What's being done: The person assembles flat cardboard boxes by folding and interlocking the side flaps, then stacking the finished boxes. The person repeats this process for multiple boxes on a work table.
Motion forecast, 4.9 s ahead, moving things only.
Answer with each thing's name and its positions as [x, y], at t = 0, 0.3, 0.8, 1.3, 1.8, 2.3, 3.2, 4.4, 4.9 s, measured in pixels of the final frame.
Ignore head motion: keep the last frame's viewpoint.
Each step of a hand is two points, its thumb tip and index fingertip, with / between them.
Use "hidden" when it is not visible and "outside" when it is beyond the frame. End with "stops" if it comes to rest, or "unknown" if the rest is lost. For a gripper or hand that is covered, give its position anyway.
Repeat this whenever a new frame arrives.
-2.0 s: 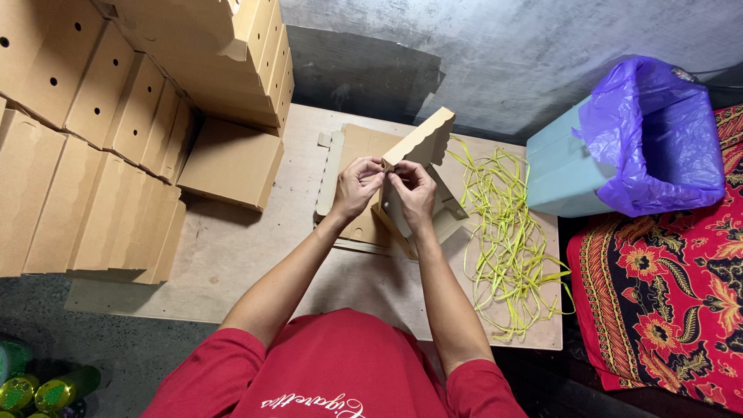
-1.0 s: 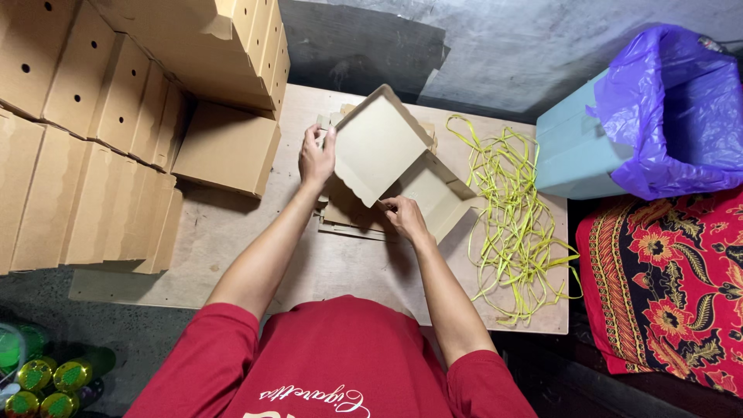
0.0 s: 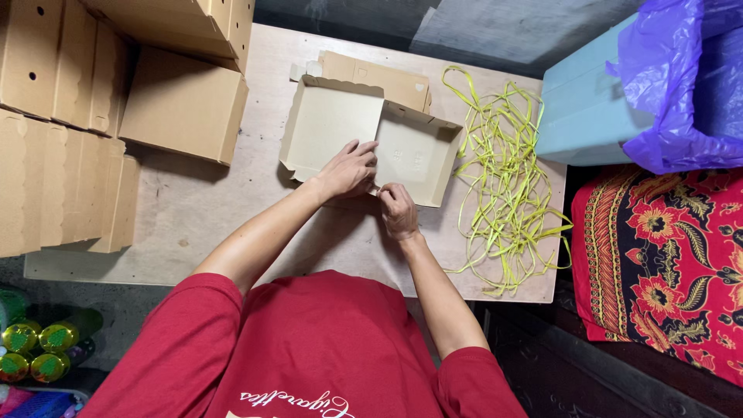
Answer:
left hand: [368, 185]/[369, 179] [368, 183]/[370, 176] [370, 178]/[379, 165] [431, 198]/[431, 194] [436, 193]/[439, 187] [442, 189]/[440, 186] [441, 194]/[439, 190] [434, 111]/[435, 108] [434, 108]/[433, 106]
right hand: [383, 196]/[381, 194] [381, 199]/[381, 199] [425, 206]/[431, 189] [450, 208]/[454, 201] [452, 206]/[456, 201] [454, 205]/[451, 195] [474, 179]/[474, 175] [449, 119]/[448, 110] [451, 122]/[451, 115]

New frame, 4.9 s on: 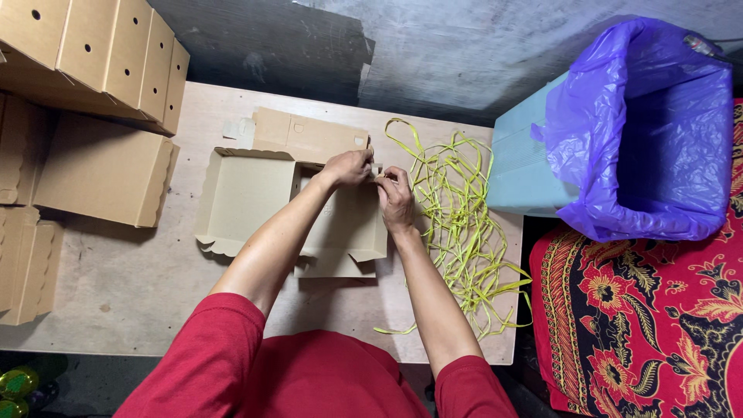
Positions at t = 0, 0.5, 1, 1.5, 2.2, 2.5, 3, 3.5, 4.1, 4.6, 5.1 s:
brown cardboard box: [295, 207] [301, 214] [285, 216] [282, 208] [259, 230] [261, 230] [266, 234] [270, 227] stops
left hand: [368, 166]/[369, 162] [319, 136]/[322, 128] [209, 175]/[194, 150] [201, 181]/[195, 155] [186, 184]/[186, 176] [184, 188]/[181, 180] [182, 178]/[180, 173] [178, 162]/[153, 134] [268, 193]/[274, 173] [269, 188]/[272, 182] [269, 189]/[272, 184]
right hand: [379, 186]/[377, 179] [388, 187]/[388, 173] [247, 175]/[237, 158] [227, 159]/[218, 152] [195, 175]/[198, 168] [200, 169]/[207, 169] [214, 161]/[219, 158] [313, 196]/[312, 175] [295, 182]/[296, 177] [284, 175]/[287, 173] [288, 174]/[293, 173]

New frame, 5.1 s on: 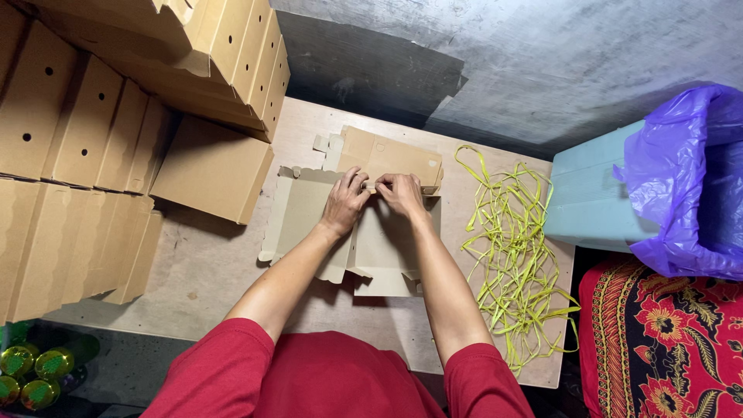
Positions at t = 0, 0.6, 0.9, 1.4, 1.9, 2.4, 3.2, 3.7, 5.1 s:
brown cardboard box: [353, 230] [351, 231] [351, 230] [342, 230] [361, 237] [421, 253] [374, 248] [366, 239] [381, 237]
left hand: [363, 196]/[366, 192] [363, 199]/[369, 194] [366, 198]/[374, 192] [366, 203]/[369, 191] [360, 234]/[361, 209] [387, 268]/[388, 241] [351, 208]/[359, 213] [331, 222]/[321, 205] [345, 232]/[342, 206]
right hand: [377, 185]/[379, 184] [374, 183]/[379, 190] [376, 185]/[376, 187] [385, 177]/[386, 177] [438, 238]/[459, 227] [526, 249]/[522, 239] [378, 220]/[373, 209] [377, 243]/[389, 221] [422, 232]/[440, 222]

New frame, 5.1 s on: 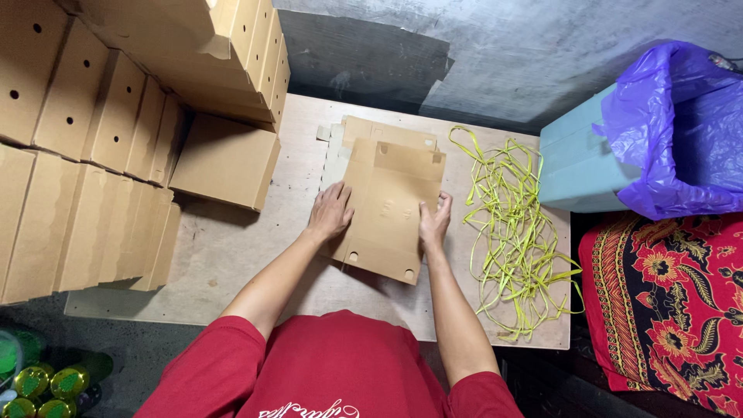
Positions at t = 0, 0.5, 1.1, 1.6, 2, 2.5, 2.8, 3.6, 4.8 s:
brown cardboard box: [385, 209] [388, 163] [386, 151] [382, 148] [374, 314] stops
brown cardboard box: [225, 161] [225, 161] [225, 161] [225, 161] [225, 161] [242, 153] [249, 153] [357, 184] [395, 185]
left hand: [351, 209]/[346, 186] [342, 172]/[327, 151] [339, 189]/[320, 166] [359, 204]/[354, 175] [353, 197]/[347, 171] [241, 172]/[213, 151] [236, 174]/[220, 159] [310, 186]/[303, 178] [360, 170]/[345, 152]
right hand: [423, 202]/[439, 191] [435, 164]/[447, 150] [413, 187]/[428, 175] [390, 197]/[401, 174] [385, 189]/[393, 171] [272, 151]/[281, 146] [262, 165]/[270, 155] [377, 213]/[389, 192] [381, 245]/[394, 220]

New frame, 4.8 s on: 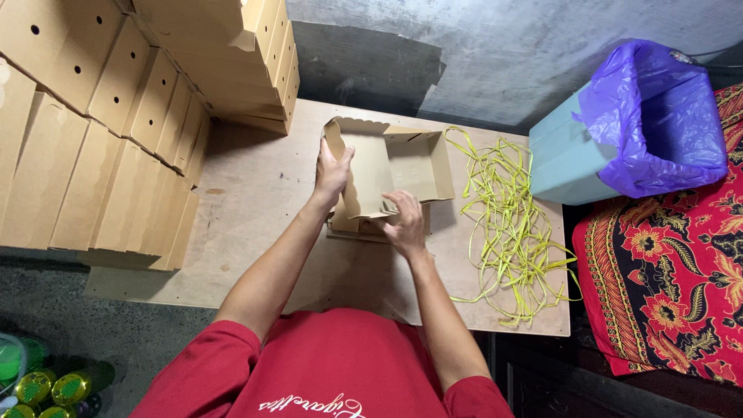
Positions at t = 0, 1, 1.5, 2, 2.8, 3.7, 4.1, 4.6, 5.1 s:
brown cardboard box: [387, 172] [396, 183] [391, 183] [390, 183] [389, 181] [398, 165] stops
left hand: [352, 148]/[339, 134] [352, 154]/[363, 136] [356, 150]/[367, 138] [355, 154]/[368, 144] [363, 153]/[372, 144] [365, 121]/[351, 109] [360, 173]/[354, 169] [354, 179]/[351, 170] [349, 179]/[347, 176]
right hand: [373, 218]/[384, 192] [388, 137]/[382, 132] [376, 145]/[374, 139] [381, 143]/[377, 140] [388, 127]/[386, 130] [363, 189]/[359, 183] [368, 182]/[368, 178] [362, 183]/[363, 178] [358, 185]/[357, 182]

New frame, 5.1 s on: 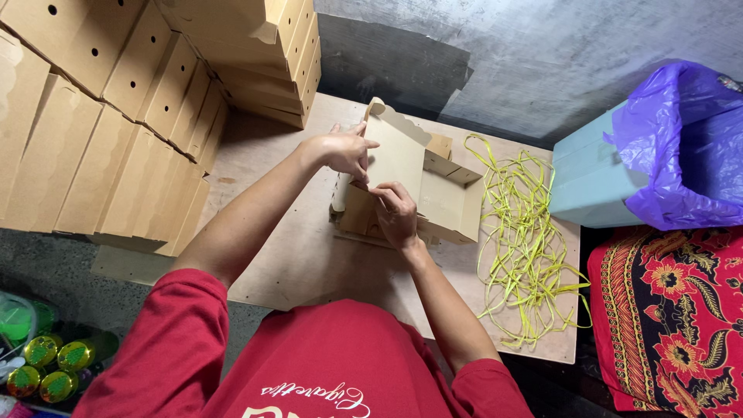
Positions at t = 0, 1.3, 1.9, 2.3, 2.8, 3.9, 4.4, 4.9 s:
brown cardboard box: [418, 176] [425, 179] [414, 179] [413, 179] [414, 182] [397, 167] stops
left hand: [364, 185]/[362, 181] [365, 168]/[355, 162] [357, 174]/[364, 166] [396, 219]/[394, 219] [394, 216]/[391, 215] [380, 202]/[382, 196] [421, 223]/[418, 220] [421, 229]/[429, 228]
right hand: [373, 193]/[373, 190] [370, 200]/[378, 184] [409, 227]/[411, 220] [407, 230]/[404, 223] [404, 236]/[401, 226] [440, 241]/[441, 233] [441, 232]/[440, 227] [440, 231]/[437, 220]

